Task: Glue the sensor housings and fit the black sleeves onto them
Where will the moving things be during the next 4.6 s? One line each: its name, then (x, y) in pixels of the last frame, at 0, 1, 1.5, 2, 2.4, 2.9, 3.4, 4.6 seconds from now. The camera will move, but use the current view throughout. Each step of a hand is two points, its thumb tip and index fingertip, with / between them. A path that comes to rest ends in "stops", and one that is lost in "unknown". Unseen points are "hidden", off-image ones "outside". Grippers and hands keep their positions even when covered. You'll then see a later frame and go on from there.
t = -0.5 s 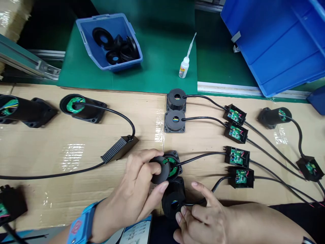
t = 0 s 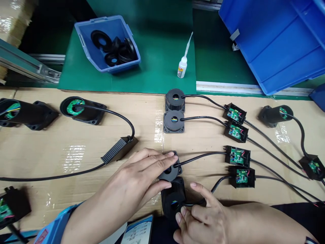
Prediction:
left hand: (171, 182)/(177, 157) (167, 179)/(178, 165) (176, 179)/(171, 176) (177, 180)/(169, 175) (172, 176)/(169, 176) (174, 161)/(180, 159) (173, 164)/(177, 154) (159, 165)/(174, 168)
right hand: (175, 225)/(179, 221) (173, 216)/(174, 184) (194, 173)/(192, 173) (193, 173)/(190, 166) (179, 210)/(180, 181) (171, 225)/(171, 185) (170, 204)/(169, 184) (190, 216)/(200, 238)

